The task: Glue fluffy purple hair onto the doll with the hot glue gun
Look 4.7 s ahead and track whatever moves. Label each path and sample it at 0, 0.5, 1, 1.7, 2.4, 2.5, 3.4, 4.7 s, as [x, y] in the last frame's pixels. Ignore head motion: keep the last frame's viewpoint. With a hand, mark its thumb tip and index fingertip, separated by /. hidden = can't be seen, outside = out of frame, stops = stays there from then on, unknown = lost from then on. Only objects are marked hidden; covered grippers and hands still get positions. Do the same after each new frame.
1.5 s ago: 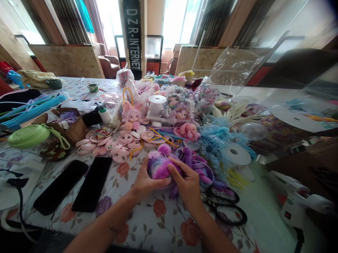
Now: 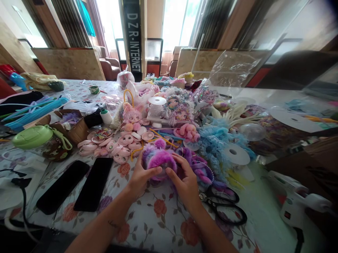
doll head with fluffy purple hair and pom-poms: [160, 160] [152, 153] [137, 146] [146, 150] [142, 149] [142, 148] [150, 151] [164, 165]
fluffy purple yarn strand: [196, 167] [187, 165] [190, 169] [192, 176] [185, 197] [185, 195] [191, 168] [198, 168]
black scissors: [220, 203] [220, 203] [220, 203] [228, 204] [233, 192] stops
left hand: [161, 166]/[151, 147] [157, 162]/[143, 144] [138, 151]/[128, 141] [146, 155]/[135, 143] [136, 154]/[131, 144] [135, 153]/[130, 144] [147, 157]/[139, 144] [154, 163]/[150, 154]
right hand: [167, 167]/[170, 156] [198, 160]/[191, 153] [221, 176]/[212, 168] [225, 199]/[219, 193] [172, 159]/[170, 160] [172, 158]/[168, 159] [208, 110]/[204, 105] [159, 181]/[171, 163]

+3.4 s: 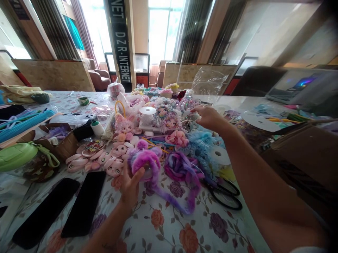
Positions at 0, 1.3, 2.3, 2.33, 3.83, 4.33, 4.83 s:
doll head with fluffy purple hair and pom-poms: [144, 160] [158, 173] hidden hidden [151, 163] [154, 165] [161, 172]
fluffy purple yarn strand: [183, 174] [190, 172] [184, 170] [184, 168] [179, 173] [178, 178] [178, 178]
left hand: [142, 166]/[133, 154] [149, 172]/[144, 162] unknown
right hand: [193, 118]/[189, 114] [155, 190]/[165, 170] [172, 170]/[168, 166] [172, 170]/[169, 169] [178, 189]/[171, 181] [175, 182]/[176, 165] [163, 178]/[166, 162]

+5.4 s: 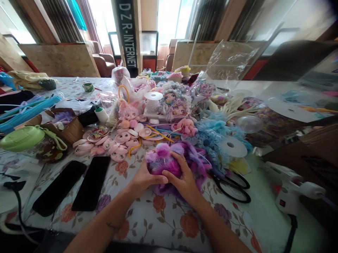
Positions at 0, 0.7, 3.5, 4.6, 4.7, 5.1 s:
doll head with fluffy purple hair and pom-poms: [163, 162] [161, 162] [154, 152] [157, 155] stops
fluffy purple yarn strand: [194, 163] [195, 162] [186, 161] stops
white hot glue gun: [288, 187] [288, 187] [188, 198] stops
left hand: [169, 176]/[161, 150] [165, 168]/[163, 157] [153, 155]/[149, 145] [156, 159]/[153, 147] stops
right hand: [162, 170]/[166, 153] [173, 158]/[167, 150] [177, 208]/[174, 206] [178, 205]/[178, 215] stops

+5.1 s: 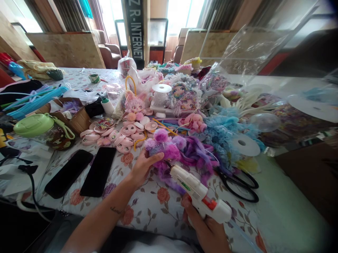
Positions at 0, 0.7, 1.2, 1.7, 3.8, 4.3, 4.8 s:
doll head with fluffy purple hair and pom-poms: [163, 148] [164, 148] [163, 148] [163, 149] [158, 142] stops
white hot glue gun: [198, 193] [202, 193] [196, 193] [202, 192] [227, 200] [311, 183] [306, 183]
left hand: [163, 152]/[160, 142] [164, 152]/[160, 143] [163, 152]/[159, 143] [163, 151]/[160, 142] [157, 147]/[154, 140] stops
right hand: [184, 199]/[184, 209] [185, 199]/[185, 211] [184, 199]/[184, 211] [186, 199]/[185, 210] [205, 198]/[204, 195] [284, 180]/[288, 189] unknown

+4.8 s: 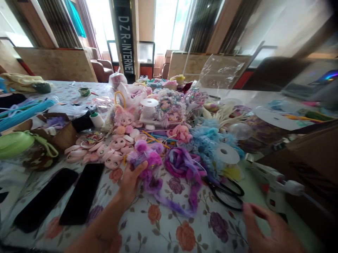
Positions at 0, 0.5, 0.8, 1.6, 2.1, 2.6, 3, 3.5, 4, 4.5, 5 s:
doll head with fluffy purple hair and pom-poms: [146, 156] [143, 157] [143, 158] [147, 160] [149, 161] [152, 163] [154, 163] [153, 163] [156, 166] stops
left hand: [147, 161]/[140, 153] [144, 160]/[139, 154] [145, 160]/[140, 154] [150, 165]/[143, 155] [150, 165]/[143, 154] [152, 167]/[147, 159] [161, 179]/[150, 159] [156, 175]/[149, 160] [157, 179]/[152, 160] [158, 178]/[154, 163] [160, 177]/[155, 158]

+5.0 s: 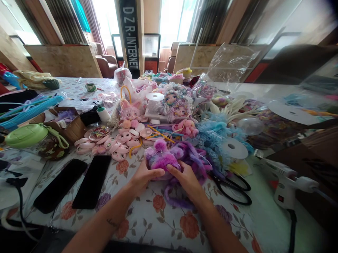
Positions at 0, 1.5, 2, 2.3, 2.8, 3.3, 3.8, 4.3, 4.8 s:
left hand: [166, 169]/[161, 152] [160, 161]/[158, 153] [163, 164]/[157, 153] [164, 165]/[159, 153] [164, 165]/[158, 153] [165, 165]/[157, 155] [159, 160]/[157, 153] [166, 167]/[159, 156] [157, 156]/[159, 155]
right hand: [165, 163]/[165, 160] [165, 165]/[162, 163] [164, 167]/[161, 164] [166, 165]/[164, 167] [167, 163]/[165, 169] [162, 171]/[161, 162] [162, 168]/[161, 163] [168, 165]/[164, 167] [170, 162]/[164, 166]

